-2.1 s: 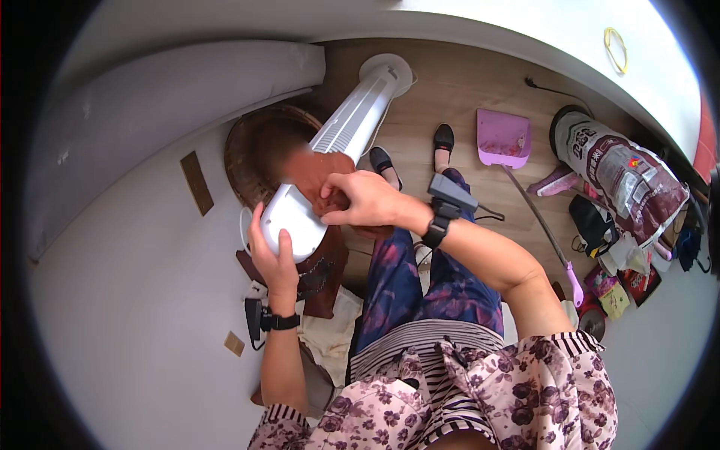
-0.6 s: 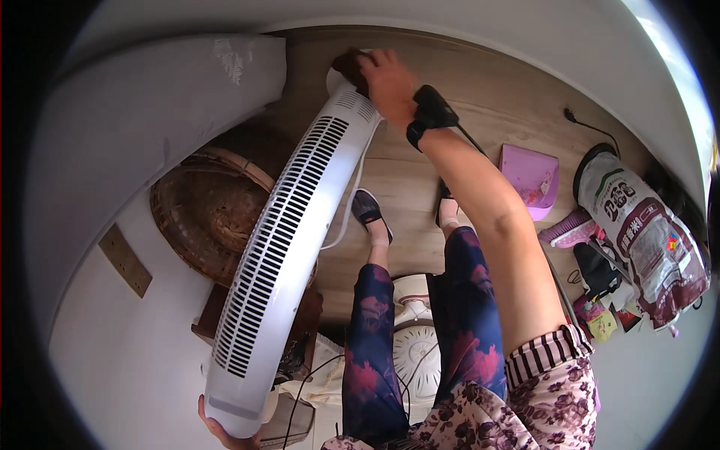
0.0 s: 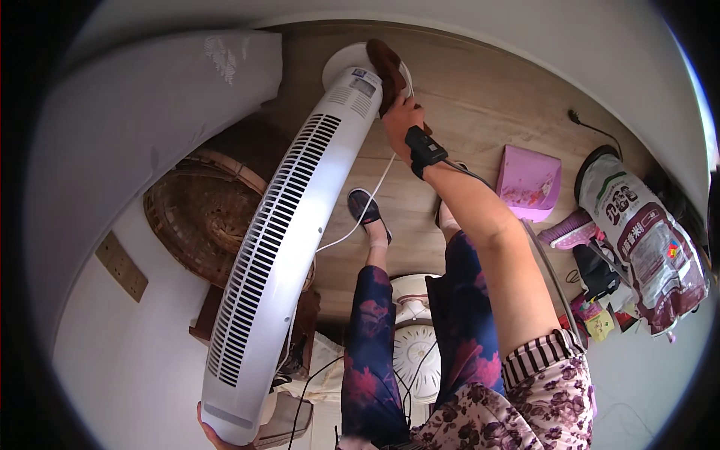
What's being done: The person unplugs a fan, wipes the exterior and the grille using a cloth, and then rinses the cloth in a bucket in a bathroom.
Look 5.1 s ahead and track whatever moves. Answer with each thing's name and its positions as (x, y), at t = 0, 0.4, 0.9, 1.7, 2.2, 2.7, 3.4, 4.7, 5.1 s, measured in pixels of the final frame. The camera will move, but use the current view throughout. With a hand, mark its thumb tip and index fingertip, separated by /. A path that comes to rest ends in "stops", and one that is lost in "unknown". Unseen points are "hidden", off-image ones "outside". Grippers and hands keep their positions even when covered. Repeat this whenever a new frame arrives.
brown cloth: (386, 70) (383, 131) (358, 63) (367, 64) (396, 87) (404, 123) (386, 52) (514, 295) (511, 334)
white power cord: (362, 214) (362, 214) (362, 214) (362, 214) (362, 214) (362, 214) (362, 214) (313, 345) (238, 342)
left hand: (219, 430)/(207, 403) (218, 425)/(206, 408) (207, 428)/(201, 407) (213, 428)/(195, 406) (204, 423)/(193, 403) (232, 418)/(196, 409) (226, 422)/(191, 413) unknown
right hand: (399, 114)/(400, 99) (385, 135)/(387, 136) (363, 61)/(366, 42) (393, 100)/(386, 72) (400, 122)/(405, 96) (406, 138)/(409, 127) (390, 60)/(399, 41) (559, 263)/(513, 269) (552, 309)/(522, 305)

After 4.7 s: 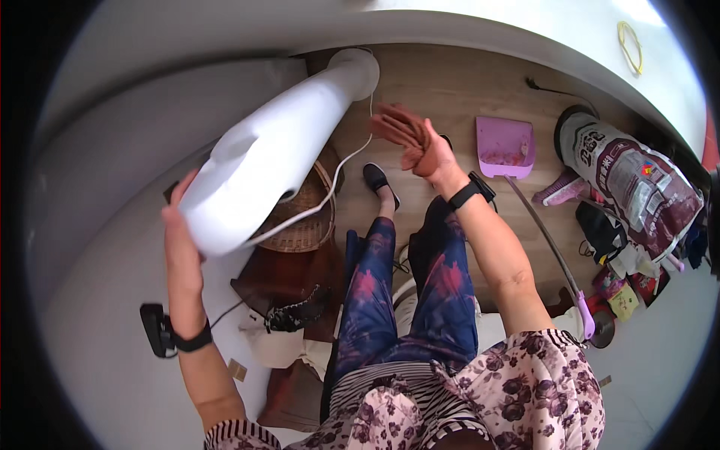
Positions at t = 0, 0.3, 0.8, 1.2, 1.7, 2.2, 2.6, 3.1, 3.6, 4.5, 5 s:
white tower fan: (276, 141) (256, 140) outside stops
brown cloth: (405, 135) (423, 170) (415, 189) (374, 238) (393, 198) (404, 174) (341, 162) (340, 80) (348, 95) (394, 79) (365, 118)
white power cord: (321, 205) (280, 187) (324, 198) (354, 192) (419, 205) (436, 172) (454, 194) (458, 211) (456, 207) (477, 197) (454, 215)
left hand: (167, 208)/(192, 181) (193, 201)/(180, 135) (227, 227)/(234, 202) (346, 227)/(361, 224) (365, 267)/(367, 265) (376, 253)/(379, 243) (379, 235)/(376, 227) (375, 236)/(374, 231) (374, 232)/(371, 225) (378, 228)/(376, 223) (379, 227)/(376, 222)
right hand: (425, 117)/(396, 120) (442, 150)/(417, 145) (436, 168)/(407, 167) (389, 199)/(366, 218) (418, 192)/(416, 189) (382, 202)/(373, 198) (333, 154)/(337, 145) (341, 91)/(342, 81) (357, 114)/(350, 103) (388, 88)/(387, 78) (368, 128)/(362, 110)

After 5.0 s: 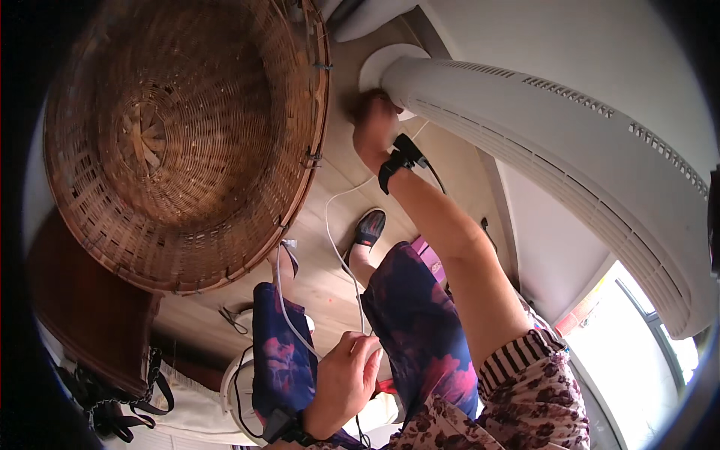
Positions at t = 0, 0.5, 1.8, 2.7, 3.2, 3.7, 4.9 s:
brown cloth: (369, 106) (397, 45) (353, 62) (413, 134) (348, 127) (427, 210) (512, 390)
white power cord: (358, 292) (358, 280) (354, 283) (379, 280) (368, 286) (419, 295) (567, 440)
left hand: (378, 351)/(375, 340) (378, 348)/(375, 335) (379, 349)/(376, 336) (397, 349)/(393, 337) (415, 360)/(403, 351) (413, 361)/(410, 341) outside
right hand: (357, 120)/(380, 94) (369, 44)/(401, 29) (346, 68)/(371, 51) (413, 138)/(424, 130) (338, 179)/(339, 161) (413, 212)/(417, 210) (519, 388)/(536, 342)

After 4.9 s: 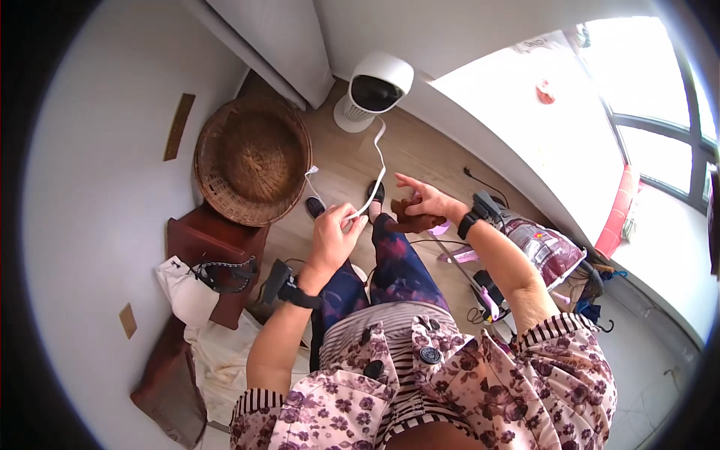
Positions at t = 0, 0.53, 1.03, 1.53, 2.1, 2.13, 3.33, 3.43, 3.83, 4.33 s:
brown cloth: (414, 217) (381, 219) (402, 203) (370, 198) (430, 216) (432, 215) (373, 123) (359, 130) (331, 141) (368, 167)
white power cord: (377, 186) (379, 167) (363, 162) (307, 160) (351, 215) (353, 216) (334, 83) (318, 86) (283, 97) (260, 126)
left hand: (364, 216)/(355, 217) (397, 139)/(395, 120) (338, 120)/(355, 108) (251, 116)/(255, 105) (276, 210)/(269, 196) (281, 210)/(271, 194) (282, 120)/(303, 106) (272, 114)/(293, 97) (228, 120)/(228, 116) (230, 157)/(226, 153)
right hand: (407, 208)/(398, 174) (370, 209)/(361, 195) (389, 183)/(391, 186) (355, 177)/(360, 177) (410, 202)/(415, 199) (416, 201)/(421, 198) (374, 84)/(371, 90) (358, 93)/(356, 98) (320, 106)/(320, 105) (356, 136)/(359, 143)

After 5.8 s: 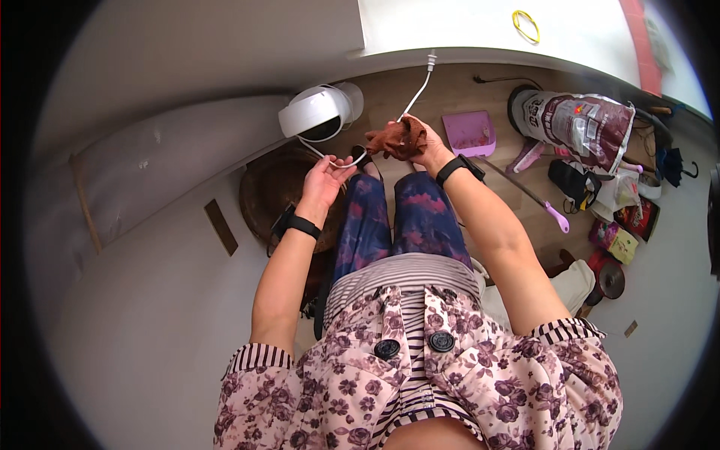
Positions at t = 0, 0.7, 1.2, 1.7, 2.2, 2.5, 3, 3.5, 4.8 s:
brown cloth: (397, 139) (374, 120) (325, 99) (312, 97) (300, 101) (314, 156) (322, 188) (310, 193) (312, 180)
white power cord: (351, 162) (335, 147) (247, 102) (238, 115) (231, 125) (228, 138) (221, 154) (244, 163) (241, 149)
left hand: (326, 154)/(332, 157) (279, 127)/(287, 124) (259, 106)/(263, 101) (253, 113)/(246, 104) (239, 120)/(247, 118) (233, 133)/(249, 118) (242, 152)/(235, 125) (265, 153)/(273, 152) (256, 162)/(263, 151)
right hand: (405, 112)/(395, 115) (357, 108)/(354, 105) (287, 86)/(295, 77) (280, 93)/(271, 95) (278, 101)/(278, 92) (299, 145)/(284, 106) (307, 165)/(314, 162) (301, 169)/(305, 167) (303, 157)/(310, 151)

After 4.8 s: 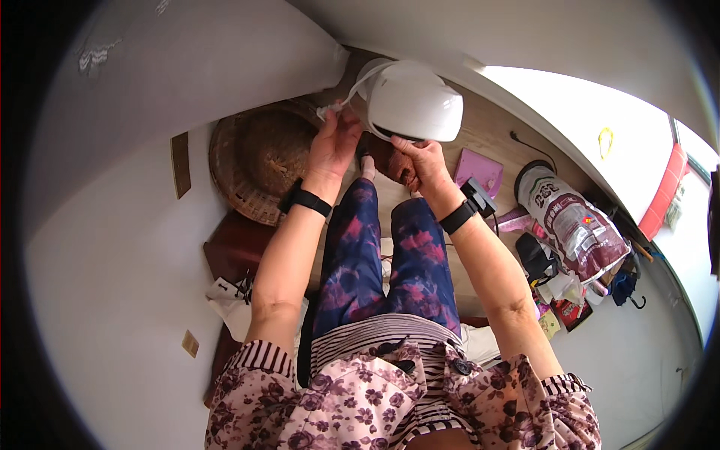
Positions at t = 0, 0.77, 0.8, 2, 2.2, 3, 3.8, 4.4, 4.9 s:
brown cloth: (391, 161) (397, 177) (395, 184) (480, 155) (483, 174) (524, 185) (597, 155) (620, 143) (628, 119)
white power cord: (354, 88) (378, 94) (380, 95) (502, 87) (431, 123) (503, 115) hidden hidden hidden
pink long-handled dustpan: (478, 174) (478, 174) (478, 174) (478, 174) (478, 174) (478, 174) (478, 174) (530, 169) (540, 164)
left hand: (337, 107)/(349, 99) (357, 126)/(357, 118) (359, 127)/(358, 119) (433, 125)/(438, 118) (408, 119)/(408, 105) (530, 187)/(528, 167) (612, 154)/(606, 140) (630, 142)/(627, 145) (640, 119)/(638, 118)
right hand: (400, 134)/(400, 130) (401, 140)/(398, 140) (399, 147)/(395, 147) (524, 113)/(481, 104) (515, 136)/(480, 142) (533, 209)/(515, 196) (575, 279)/(559, 259) (581, 276)/(581, 281) (584, 274)/(585, 272)

